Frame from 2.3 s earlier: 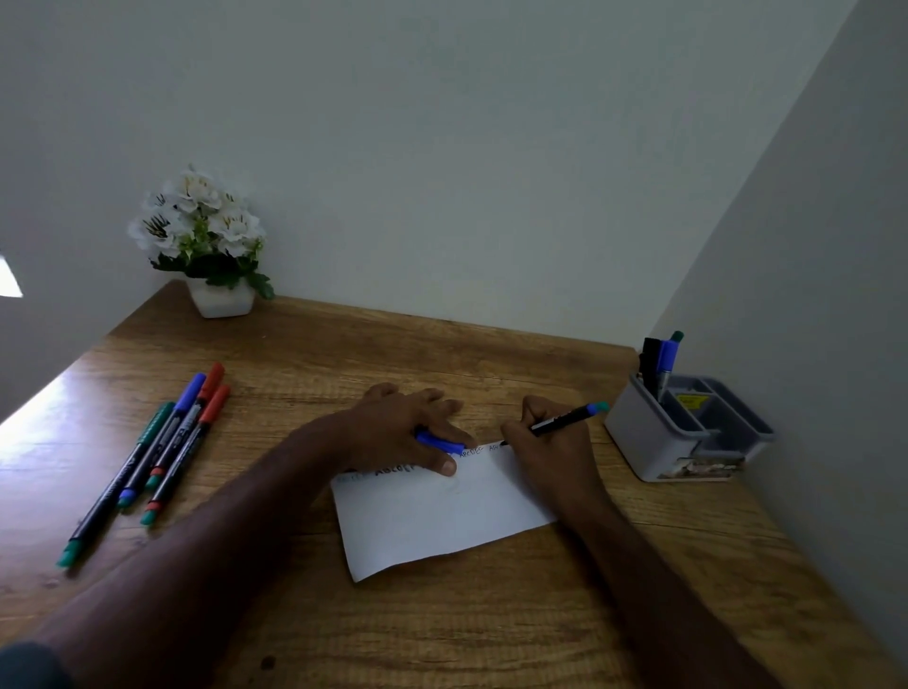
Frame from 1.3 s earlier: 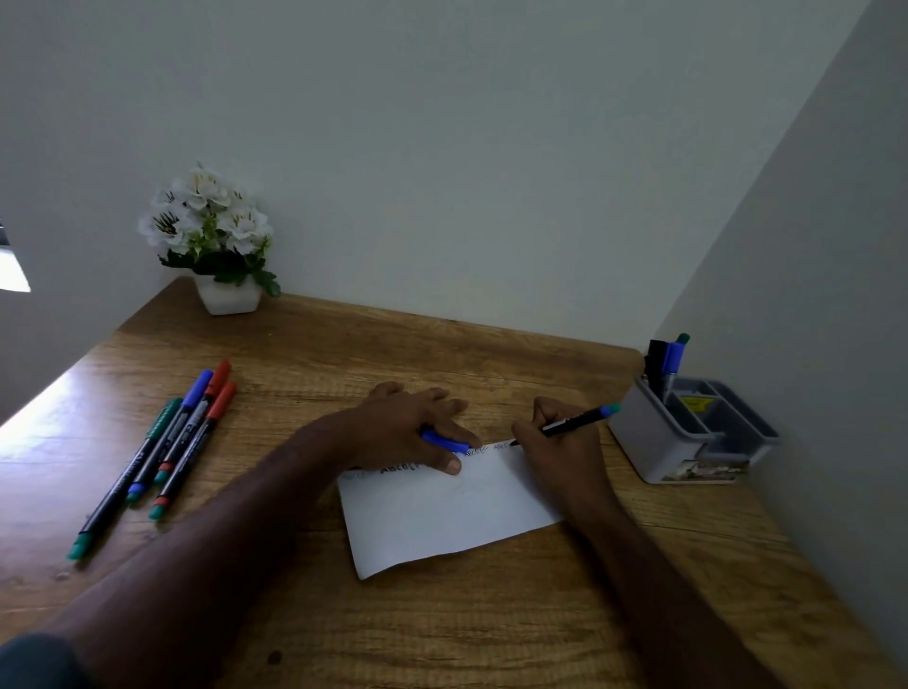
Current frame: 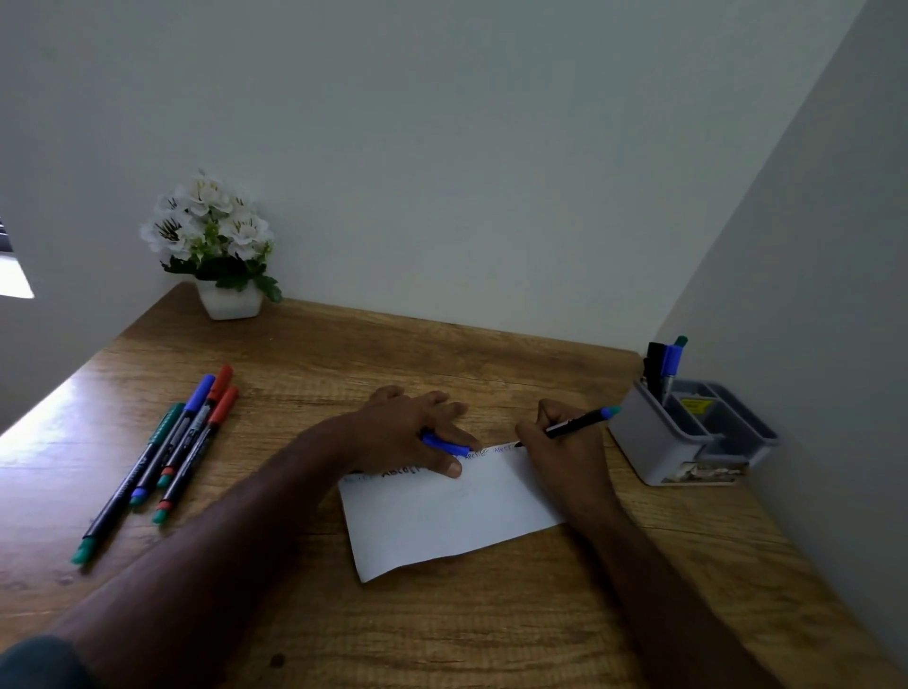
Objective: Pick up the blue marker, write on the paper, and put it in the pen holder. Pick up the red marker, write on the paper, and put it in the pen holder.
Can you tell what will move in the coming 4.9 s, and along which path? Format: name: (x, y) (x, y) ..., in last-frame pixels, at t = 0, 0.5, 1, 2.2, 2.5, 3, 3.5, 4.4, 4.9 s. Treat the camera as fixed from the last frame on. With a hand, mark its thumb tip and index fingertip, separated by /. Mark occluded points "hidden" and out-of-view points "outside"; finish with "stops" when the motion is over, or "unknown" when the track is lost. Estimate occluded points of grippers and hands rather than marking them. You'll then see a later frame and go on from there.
blue marker: (569, 426) (578, 432) (574, 434) (547, 423) (591, 376) (759, 386) (705, 383) (670, 379) (670, 379)
blue marker cap: (447, 446) (448, 447) (456, 412) (491, 429) (547, 411) (816, 386) (717, 360) (672, 361) (672, 361)
red marker: (197, 453) (197, 453) (197, 453) (197, 453) (197, 453) (197, 453) (197, 453) (197, 453) (220, 443)
left hand: (462, 461)/(477, 435) (459, 426)/(462, 410) (453, 413)/(465, 401) (488, 434)/(491, 427) (504, 426)/(505, 418) (627, 418)/(619, 424) (637, 419)/(627, 421) (250, 385)/(242, 401) (148, 429)/(151, 421)
right hand: (521, 425)/(538, 440) (524, 420)/(533, 427) (535, 424)/(532, 428) (504, 436)/(511, 424) (567, 390)/(551, 380) (771, 387)/(782, 384) (710, 393)/(721, 393) (332, 410)/(317, 398) (180, 446)/(193, 412)

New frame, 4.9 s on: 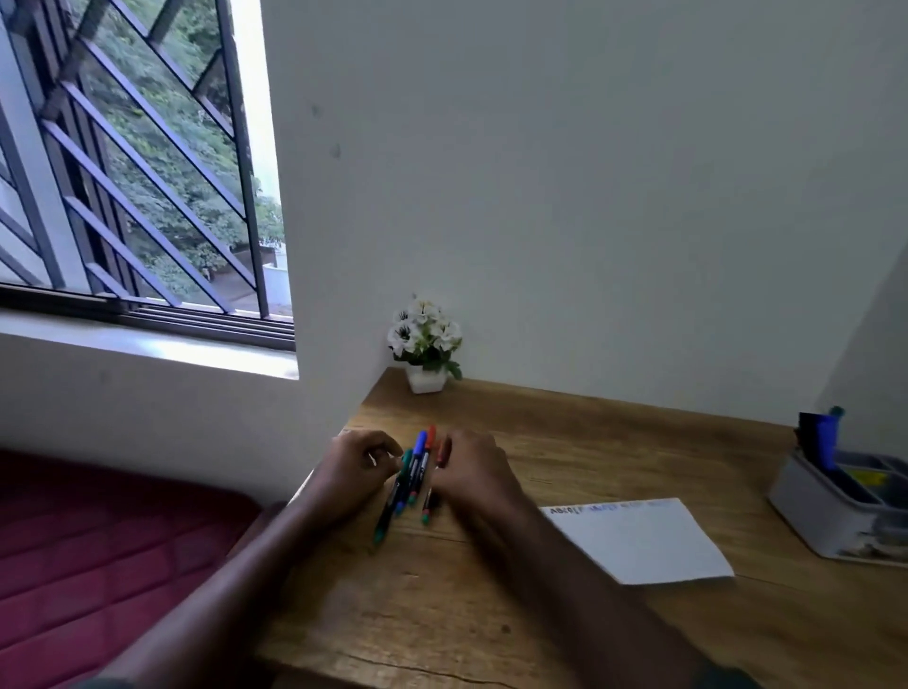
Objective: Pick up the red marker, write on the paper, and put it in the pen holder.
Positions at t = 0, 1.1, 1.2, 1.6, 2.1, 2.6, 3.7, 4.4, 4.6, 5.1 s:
red marker: (437, 479) (555, 477) (570, 482) (629, 454) (648, 494) (605, 499) (597, 495) stops
red marker cap: (445, 449) (534, 468) (551, 474) (565, 469) (546, 482) stops
left hand: (399, 464)/(403, 458) (536, 469)/(542, 475) (550, 473)/(559, 480) (559, 459)/(568, 462) (546, 477)/(555, 454) (549, 492)/(553, 455) (539, 492)/(548, 451) stops
right hand: (420, 476)/(427, 454) (543, 474)/(548, 476) (559, 480)/(567, 476) (636, 467)/(601, 456) (609, 455)/(597, 484) (545, 491)/(551, 495) (542, 492)/(559, 512) stops

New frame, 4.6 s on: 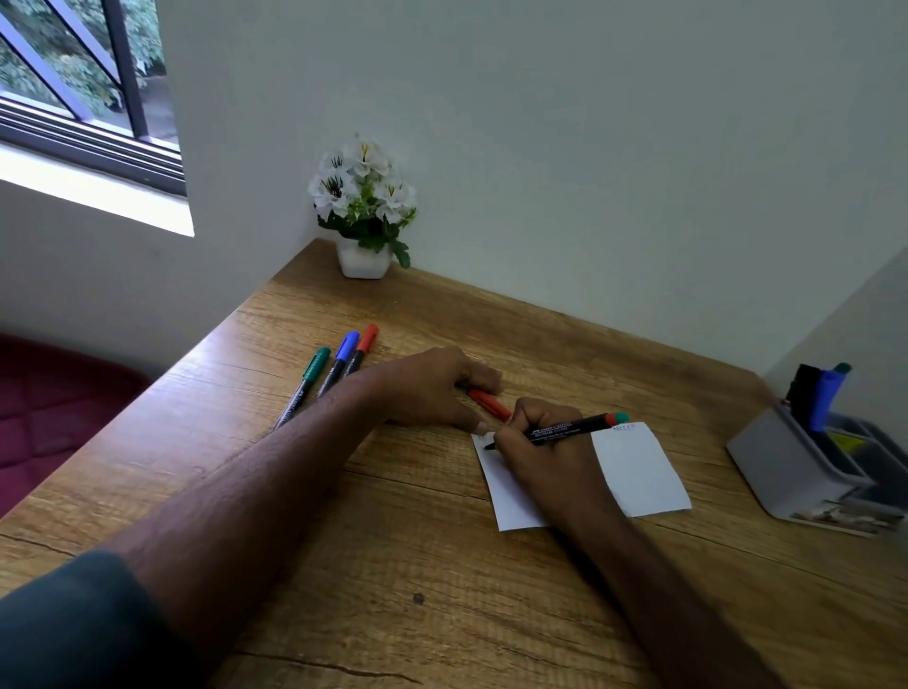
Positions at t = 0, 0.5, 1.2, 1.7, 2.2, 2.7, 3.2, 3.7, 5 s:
red marker: (559, 430) (560, 431) (561, 431) (565, 430) (567, 430) (571, 428) (592, 421) (574, 433) (574, 431)
right hand: (493, 423)/(513, 452) (492, 423)/(512, 451) (494, 425)/(510, 451) (499, 423)/(515, 448) (502, 423)/(521, 449) (506, 421)/(524, 448) (526, 410)/(535, 436) (514, 426)/(531, 449) (514, 422)/(532, 447)

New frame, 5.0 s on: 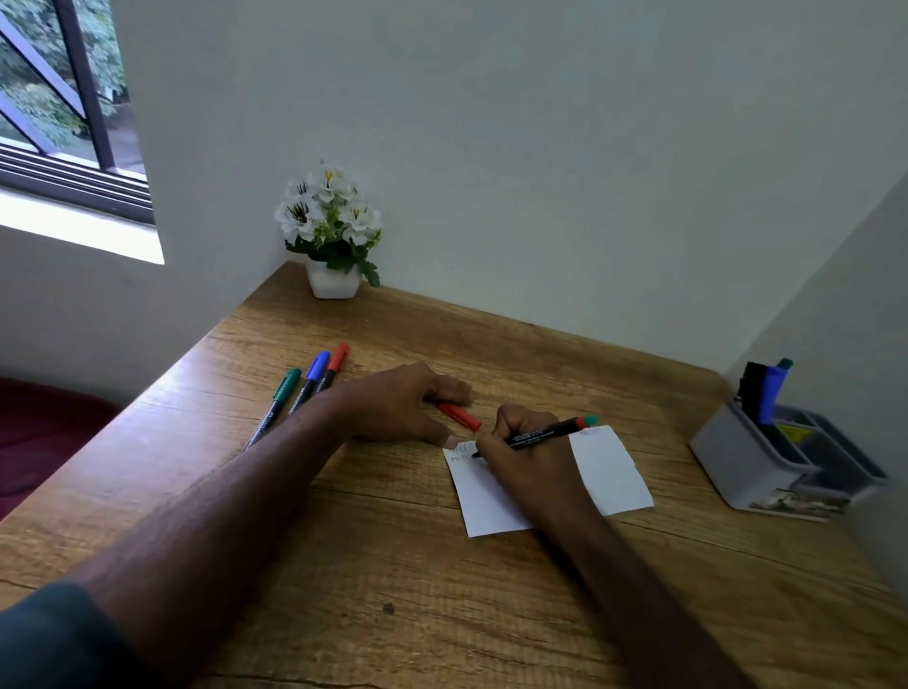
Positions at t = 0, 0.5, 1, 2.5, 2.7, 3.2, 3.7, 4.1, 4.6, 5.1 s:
red marker: (536, 436) (566, 429) (579, 427) outside outside (900, 458) (887, 471) stops
red marker cap: (458, 415) (462, 404) (481, 392) outside outside outside outside stops
red marker: (325, 384) (325, 384) (325, 384) (325, 384) (325, 384) (325, 384) (325, 384) (325, 384) (335, 396) (455, 366)
red marker cap: (338, 357) (338, 357) (338, 357) (338, 357) (338, 357) (338, 357) (338, 357) (343, 355) (349, 354) (422, 347)
left hand: (458, 437)/(477, 388) (458, 401)/(470, 389) (476, 394)/(490, 387) (749, 425)/(734, 438) (802, 440)/(790, 447) (804, 429)/(789, 437) (715, 388)/(696, 421) (418, 337)/(373, 397) (296, 376)/(264, 399) (408, 367)/(415, 329)
right hand: (482, 431)/(498, 455) (501, 409)/(506, 423) (538, 405)/(531, 416) outside outside (890, 438)/(906, 459) (802, 393)/(804, 406) (447, 391)/(455, 403) (320, 400)/(325, 399) (457, 372)/(453, 359)

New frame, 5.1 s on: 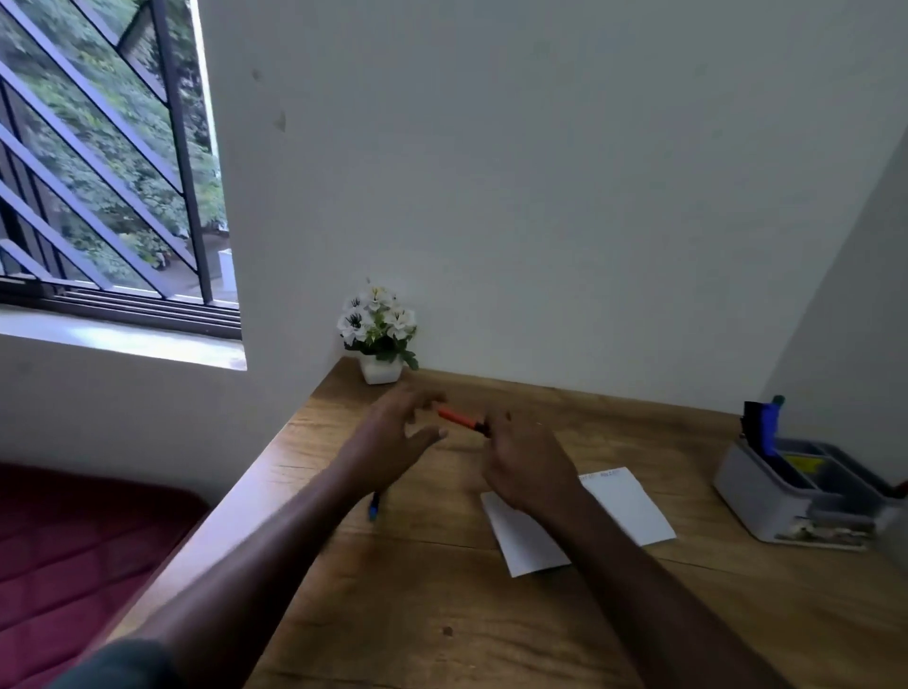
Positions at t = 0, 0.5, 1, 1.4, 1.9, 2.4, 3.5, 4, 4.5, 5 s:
red marker: (485, 429) (530, 441) (559, 433) (584, 427) (570, 482) stops
red marker cap: (457, 416) (507, 435) (492, 428) (502, 462) (500, 471) stops
left hand: (446, 432)/(449, 400) (519, 434)/(522, 427) (494, 427)/(496, 427) (504, 464)/(499, 456) (509, 491)/(512, 451) stops
right hand: (486, 432)/(482, 422) (529, 441)/(531, 442) (575, 439)/(546, 397) (558, 451)/(556, 422) (527, 470)/(537, 476) (531, 485)/(542, 499) (524, 482)/(537, 496) (524, 479)/(536, 493) stops

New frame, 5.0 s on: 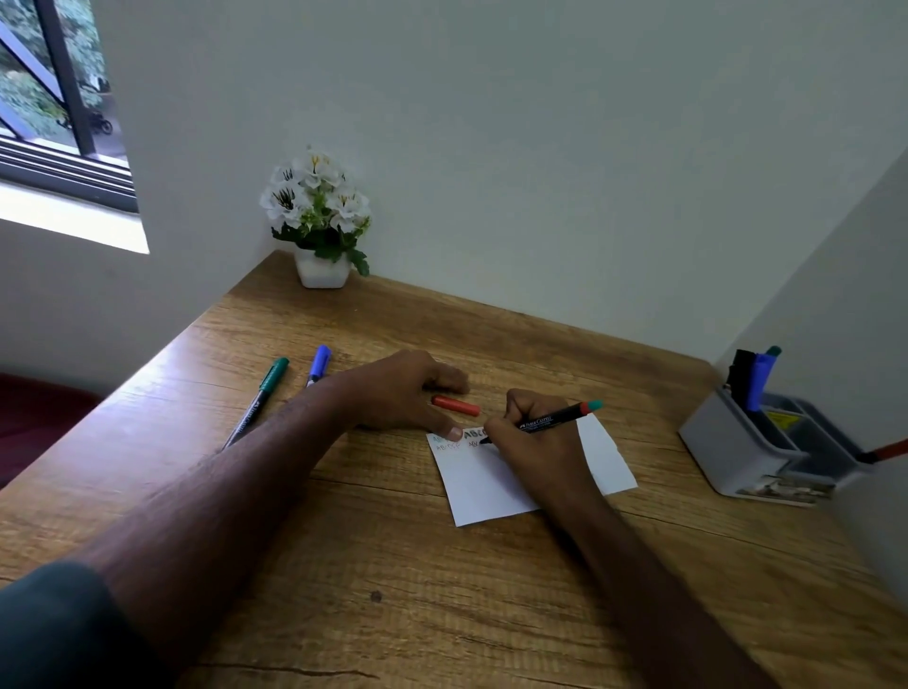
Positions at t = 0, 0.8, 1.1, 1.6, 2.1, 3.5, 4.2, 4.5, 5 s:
red marker: (543, 422) (546, 421) (549, 420) (550, 419) (550, 419) (576, 408) (596, 368) (742, 303) outside
red marker cap: (455, 405) (456, 406) (455, 406) (455, 406) (455, 404) (493, 389) (542, 379) (625, 389) (761, 406)
left hand: (463, 428)/(473, 377) (462, 428)/(473, 375) (461, 428)/(471, 376) (462, 429)/(472, 377) (461, 428)/(471, 377) (485, 383)/(504, 381) (520, 376)/(537, 400) (630, 366)/(633, 389) (774, 410)/(760, 421)
right hand: (489, 415)/(507, 436) (493, 416)/(511, 436) (494, 414)/(513, 436) (497, 414)/(511, 434) (500, 414)/(515, 434) (536, 393)/(533, 400) (532, 378)/(535, 375) (711, 348)/(706, 315) outside

